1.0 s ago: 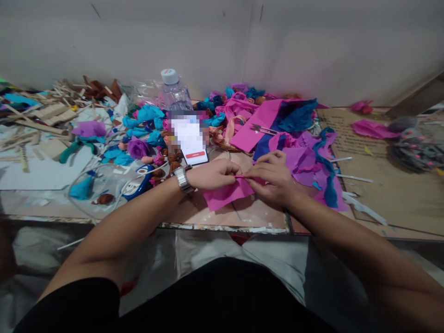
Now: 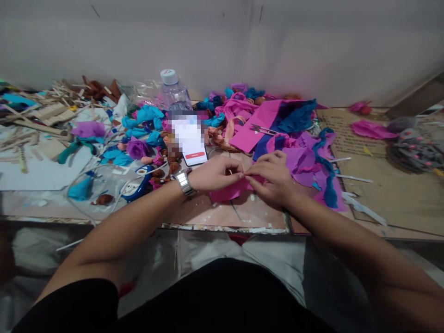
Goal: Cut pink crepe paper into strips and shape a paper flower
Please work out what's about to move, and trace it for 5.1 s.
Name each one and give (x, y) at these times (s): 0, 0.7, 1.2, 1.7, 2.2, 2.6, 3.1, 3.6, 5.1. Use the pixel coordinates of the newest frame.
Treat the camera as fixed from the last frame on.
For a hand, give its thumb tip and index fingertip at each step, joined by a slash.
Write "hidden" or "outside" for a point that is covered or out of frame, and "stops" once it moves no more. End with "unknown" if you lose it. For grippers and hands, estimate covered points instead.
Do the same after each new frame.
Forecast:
pink crepe paper strip: (234, 190) (240, 189) (244, 186) stops

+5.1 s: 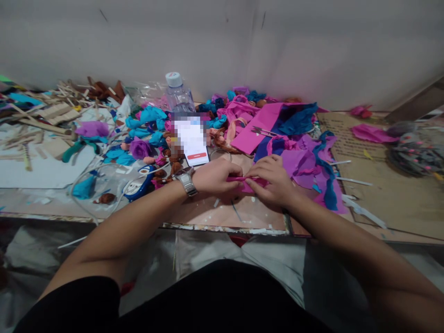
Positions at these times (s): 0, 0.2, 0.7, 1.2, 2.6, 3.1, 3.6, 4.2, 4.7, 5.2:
pink crepe paper strip: (247, 187) (247, 187) (246, 186) (246, 186) (236, 191) (236, 191) (237, 187) (246, 179) (245, 181) (246, 186)
left hand: (244, 183)/(235, 185) (242, 183)/(239, 185) (241, 185)/(234, 186) (244, 185)/(238, 185) (242, 182)/(239, 187) (242, 184)/(239, 188) (237, 182)/(243, 187) (228, 182)/(234, 188) (236, 183)/(242, 183) (244, 182)/(240, 188)
right hand: (247, 179)/(247, 181) (247, 179)/(247, 180) (247, 180)/(247, 181) (246, 179)/(247, 181) (247, 179)/(245, 179) (247, 180)/(245, 180) (250, 177)/(248, 177) (257, 169)/(255, 170) (252, 173)/(250, 174) (248, 179)/(245, 179)

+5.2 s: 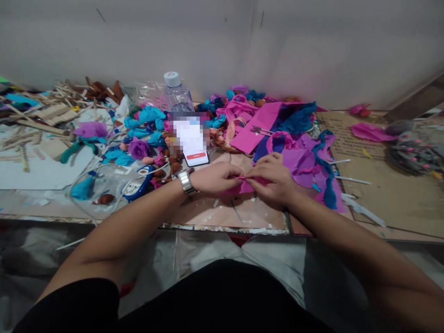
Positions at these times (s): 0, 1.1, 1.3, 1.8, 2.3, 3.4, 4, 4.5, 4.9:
pink crepe paper strip: (246, 186) (235, 192) (235, 191) (235, 190) (246, 184) (247, 181) (249, 184) (250, 183) (249, 179)
left hand: (244, 182)/(240, 188) (245, 182)/(240, 189) (247, 180)/(238, 188) (246, 178)/(237, 186) (243, 175)/(240, 179) (246, 179)/(240, 180) (247, 178)/(241, 181) (246, 177)/(245, 179) (246, 175)/(243, 178)

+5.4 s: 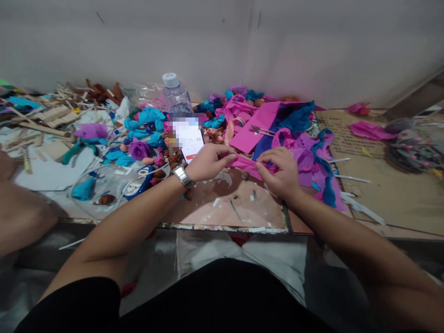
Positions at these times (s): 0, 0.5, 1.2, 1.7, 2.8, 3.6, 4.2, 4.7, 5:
pink crepe paper strip: (247, 166) (247, 180) (240, 180) (239, 182) (238, 183) (237, 183) (245, 179) stops
left hand: (237, 156)/(237, 159) (244, 177)/(239, 181) (246, 178)/(240, 183) (239, 183)/(240, 188) (247, 183)/(244, 187) (246, 175)/(239, 184) (243, 174)/(236, 180) (246, 175)/(243, 174) (243, 174)/(242, 174)
right hand: (256, 163)/(258, 167) (245, 174)/(247, 175) (246, 174)/(245, 173) (246, 176)/(243, 177) (247, 178)/(243, 178) (247, 177)/(245, 175) (248, 174)/(245, 174) (250, 172)/(247, 172) (248, 172)/(249, 173)

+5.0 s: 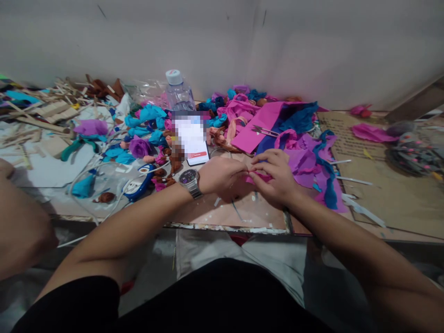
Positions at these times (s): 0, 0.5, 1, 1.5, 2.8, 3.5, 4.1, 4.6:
pink crepe paper strip: (250, 179) (247, 175) (248, 178) (247, 174) (245, 172) (248, 161) (246, 174) (246, 177)
left hand: (245, 174)/(243, 174) (245, 176)/(240, 177) (249, 176)/(246, 178) (249, 174)/(244, 175) (250, 177)/(250, 180) (240, 151)/(239, 157) (248, 175)/(246, 179) (247, 177)/(245, 184)
right hand: (250, 172)/(251, 173) (250, 173)/(250, 173) (250, 174)/(250, 173) (249, 173)/(249, 173) (251, 174)/(249, 173) (259, 164)/(259, 166) (250, 174)/(248, 174) (248, 175)/(246, 175)

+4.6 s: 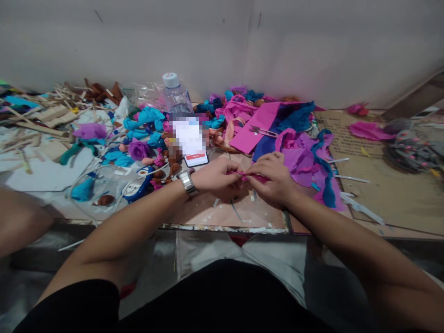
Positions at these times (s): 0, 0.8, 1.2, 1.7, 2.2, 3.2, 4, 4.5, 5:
left hand: (245, 177)/(243, 184) (247, 175)/(242, 183) (246, 174)/(243, 179) (248, 176)/(245, 175) (245, 174)/(244, 173) (246, 174)/(244, 178) stops

